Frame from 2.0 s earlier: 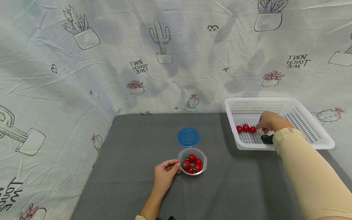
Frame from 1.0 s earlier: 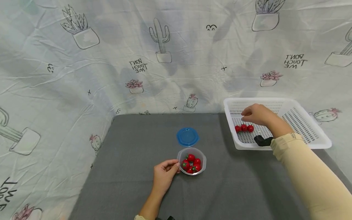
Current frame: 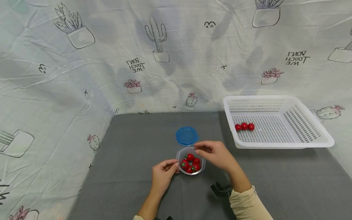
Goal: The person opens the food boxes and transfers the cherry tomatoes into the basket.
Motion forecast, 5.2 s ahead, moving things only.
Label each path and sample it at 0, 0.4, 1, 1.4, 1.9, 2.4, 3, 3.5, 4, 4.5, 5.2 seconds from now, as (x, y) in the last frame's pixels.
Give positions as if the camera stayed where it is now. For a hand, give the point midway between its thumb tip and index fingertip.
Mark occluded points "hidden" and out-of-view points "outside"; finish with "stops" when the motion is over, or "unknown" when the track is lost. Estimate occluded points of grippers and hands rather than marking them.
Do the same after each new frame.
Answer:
red cherry tomato: (185, 164) (185, 164) (185, 165) (186, 165) (186, 165) (185, 164) (185, 164) (185, 164) (186, 163) (186, 162) (196, 153)
right hand: (194, 150) (183, 159) (185, 165) (184, 166) (183, 166) (182, 167) (182, 167) (182, 167) (183, 166) (183, 164) (193, 155)

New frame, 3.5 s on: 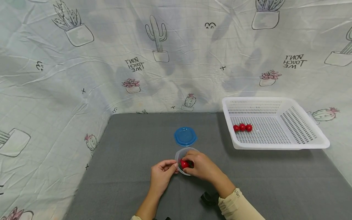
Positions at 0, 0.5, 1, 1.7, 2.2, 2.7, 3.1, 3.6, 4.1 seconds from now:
red cherry tomato: (184, 164) (185, 163) (185, 162) (195, 154) (223, 138) (238, 133) (245, 131) (243, 135) (241, 136)
right hand: (181, 167) (182, 166) (182, 165) (192, 155) (221, 140) (237, 133) (245, 131) (241, 135) (240, 138)

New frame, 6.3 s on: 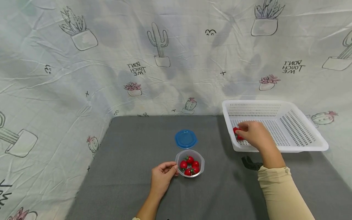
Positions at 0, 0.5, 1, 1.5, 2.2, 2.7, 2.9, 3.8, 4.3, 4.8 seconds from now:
right hand: (236, 130) (222, 140) (203, 158) (193, 166) (192, 169) stops

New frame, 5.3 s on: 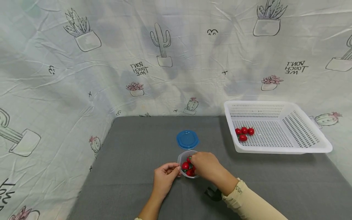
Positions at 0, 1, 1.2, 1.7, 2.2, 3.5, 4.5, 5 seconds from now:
red cherry tomato: (191, 166) (193, 166) (196, 162) (225, 137) (248, 129) (254, 145) stops
right hand: (195, 171) (191, 168) (193, 163) (224, 137) (247, 129) (252, 143) (251, 137) (231, 132)

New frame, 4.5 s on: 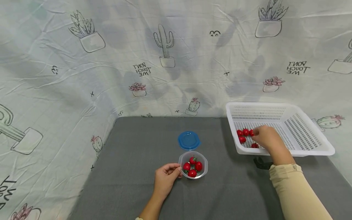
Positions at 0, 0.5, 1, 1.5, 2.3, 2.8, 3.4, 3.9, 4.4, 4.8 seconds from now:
right hand: (252, 138) (233, 132) (200, 154) (191, 163) (190, 165) (191, 164) (190, 166) (186, 165) (188, 164) (192, 160)

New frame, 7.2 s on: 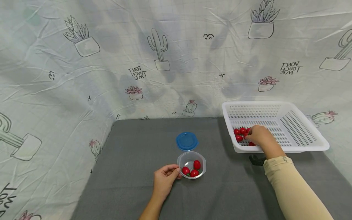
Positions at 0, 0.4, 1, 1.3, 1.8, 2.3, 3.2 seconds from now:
right hand: (247, 139) (247, 140) (248, 138) (247, 135) (227, 129) (193, 153) (185, 172)

